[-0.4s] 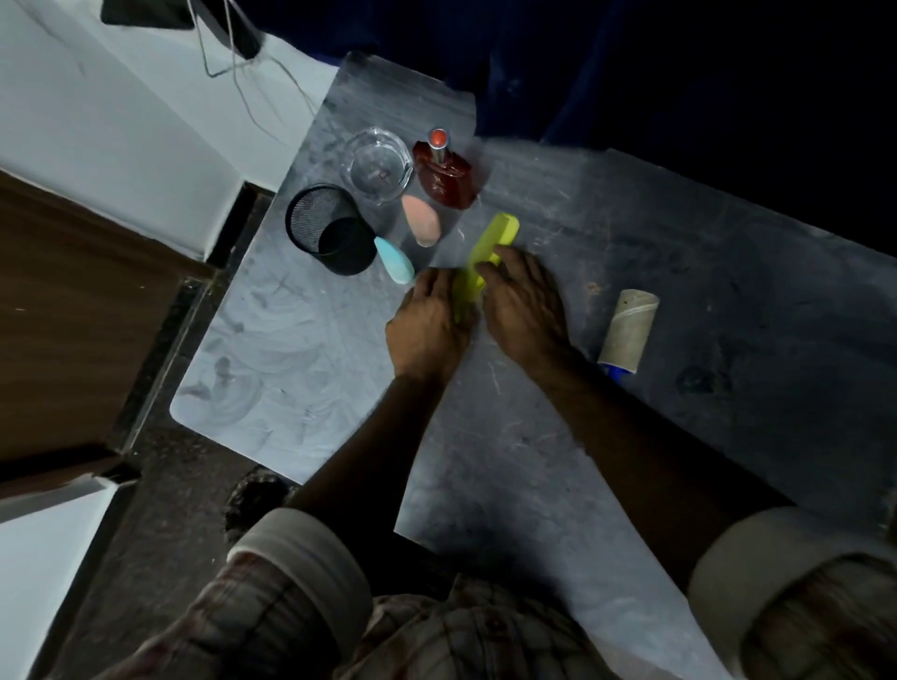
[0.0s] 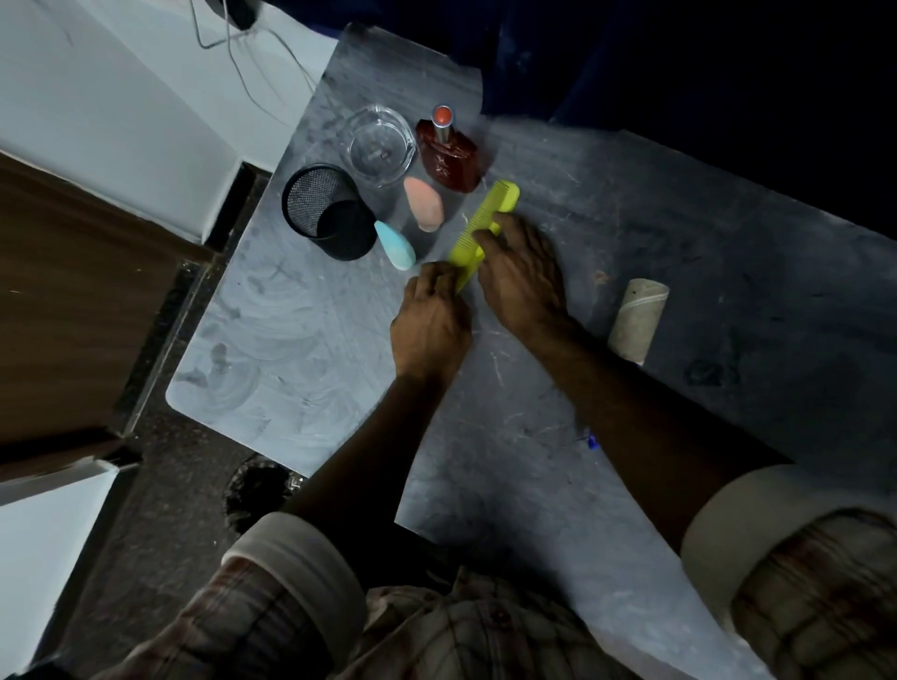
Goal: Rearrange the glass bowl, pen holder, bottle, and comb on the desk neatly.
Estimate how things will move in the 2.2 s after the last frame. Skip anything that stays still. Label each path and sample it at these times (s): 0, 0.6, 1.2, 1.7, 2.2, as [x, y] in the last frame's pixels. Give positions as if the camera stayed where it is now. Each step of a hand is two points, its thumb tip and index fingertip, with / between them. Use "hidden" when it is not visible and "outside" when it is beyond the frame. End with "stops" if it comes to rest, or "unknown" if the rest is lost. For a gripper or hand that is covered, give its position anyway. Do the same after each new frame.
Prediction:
lint roller with blue handle: [626, 359] [626, 359] [600, 323] [515, 278] [514, 278]
left hand: [456, 297]/[449, 268] [484, 314]/[479, 278] [585, 381]/[572, 380] [497, 345]/[497, 336] [487, 346]/[482, 299]
right hand: [488, 265]/[482, 235] [538, 267]/[547, 228] [578, 358]/[582, 366] [494, 309]/[501, 327] [499, 312]/[517, 327]

